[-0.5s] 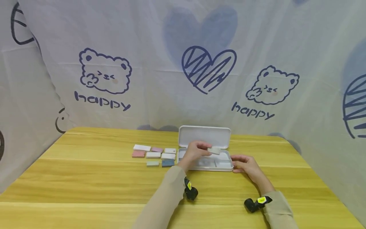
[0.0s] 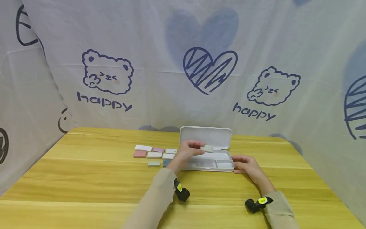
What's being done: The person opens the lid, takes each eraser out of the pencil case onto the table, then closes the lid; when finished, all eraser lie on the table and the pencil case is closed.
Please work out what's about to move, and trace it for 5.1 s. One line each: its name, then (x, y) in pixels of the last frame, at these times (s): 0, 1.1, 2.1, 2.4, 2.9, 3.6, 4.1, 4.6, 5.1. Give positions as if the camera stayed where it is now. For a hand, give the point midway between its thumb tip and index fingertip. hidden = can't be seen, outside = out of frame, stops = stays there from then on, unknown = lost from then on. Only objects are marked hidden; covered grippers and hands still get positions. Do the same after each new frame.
light gray eraser: (207, 149) (176, 147) (147, 147) (143, 150) (140, 159) (139, 162) stops
left hand: (202, 147) (172, 145) (146, 146) (142, 149) (140, 156) (137, 158) (135, 156) (140, 148) (154, 145)

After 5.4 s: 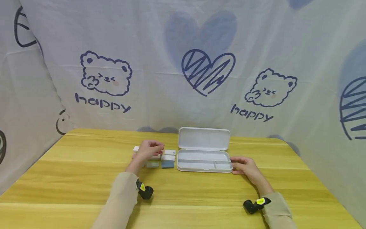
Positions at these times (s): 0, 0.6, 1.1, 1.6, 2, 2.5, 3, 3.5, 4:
white pencil case lid: (204, 139) (204, 139) (204, 139) (204, 139) (204, 140) (205, 149) (206, 156) (205, 159) hidden
left hand: (163, 144) (184, 138) (194, 131) (198, 129) (196, 129) (196, 143) (201, 156) (201, 162) unknown

